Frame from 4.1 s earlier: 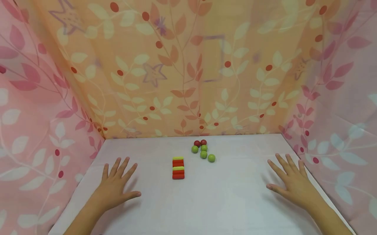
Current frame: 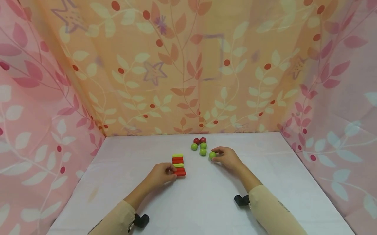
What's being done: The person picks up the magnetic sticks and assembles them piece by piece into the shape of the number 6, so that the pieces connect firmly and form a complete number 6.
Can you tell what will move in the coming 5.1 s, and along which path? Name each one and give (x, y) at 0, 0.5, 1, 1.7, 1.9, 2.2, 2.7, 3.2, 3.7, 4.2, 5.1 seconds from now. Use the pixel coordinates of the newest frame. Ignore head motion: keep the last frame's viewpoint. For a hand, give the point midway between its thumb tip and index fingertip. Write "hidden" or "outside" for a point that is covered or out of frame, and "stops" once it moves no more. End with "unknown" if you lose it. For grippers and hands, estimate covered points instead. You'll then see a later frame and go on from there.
green magnetic ball: (213, 155) (219, 160) (225, 164) (229, 167) stops
red magnetic stick: (180, 174) (194, 169) (208, 167) (216, 167) (219, 167) (219, 167) stops
left hand: (175, 176) (189, 172) (204, 169) (213, 168) (214, 168) (215, 168) (215, 169) (217, 169) (214, 164) (205, 152) (204, 153)
right hand: (211, 156) (218, 160) (224, 165) (227, 168) (227, 168) (227, 168) (223, 168) stops

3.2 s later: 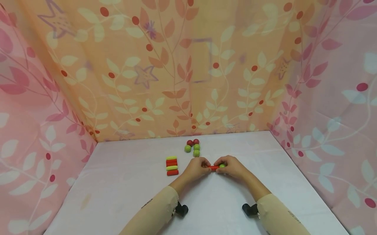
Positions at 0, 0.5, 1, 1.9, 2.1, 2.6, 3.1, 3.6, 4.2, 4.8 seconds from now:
green magnetic ball: (197, 153) (197, 153) (197, 153) (197, 153) (197, 154) (197, 157) (201, 164) stops
left hand: (210, 170) (208, 165) (198, 153) (197, 154) (197, 154) (197, 158) (201, 165) stops

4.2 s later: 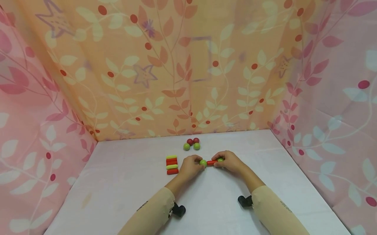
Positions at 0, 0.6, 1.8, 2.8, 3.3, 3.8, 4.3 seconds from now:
left hand: (203, 164) (202, 163) (169, 173) (169, 176) (170, 176) (170, 176) (176, 174)

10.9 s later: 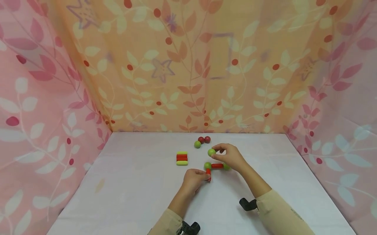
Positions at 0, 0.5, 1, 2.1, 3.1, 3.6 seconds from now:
green magnetic ball: (227, 166) (228, 165) (229, 163) (228, 160) stops
red magnetic stick: (209, 175) (210, 175) (210, 170) (210, 167) stops
green magnetic ball: (211, 153) (213, 170) (214, 176) (211, 176) stops
left hand: (208, 177) (209, 175) (207, 173) (208, 169) stops
right hand: (211, 153) (214, 171) (214, 178) (211, 177) (210, 174) (210, 174)

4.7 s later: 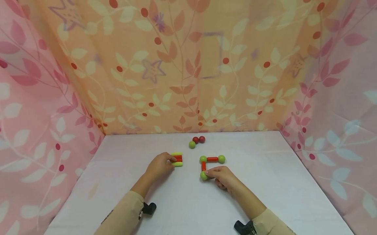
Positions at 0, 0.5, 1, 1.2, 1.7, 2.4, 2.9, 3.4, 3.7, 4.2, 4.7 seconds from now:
yellow-green magnetic stick: (177, 164) (177, 166) (178, 167) (179, 168) (184, 170) (199, 180) (200, 181) (202, 183) stops
left hand: (173, 166) (175, 168) (176, 170) (177, 170) (182, 175) (196, 187) (199, 186) (201, 188) stops
right hand: (205, 175) (205, 175) (205, 175) (205, 174) (204, 172) (203, 172) (203, 173) (203, 173) (204, 173) (205, 148) (204, 136)

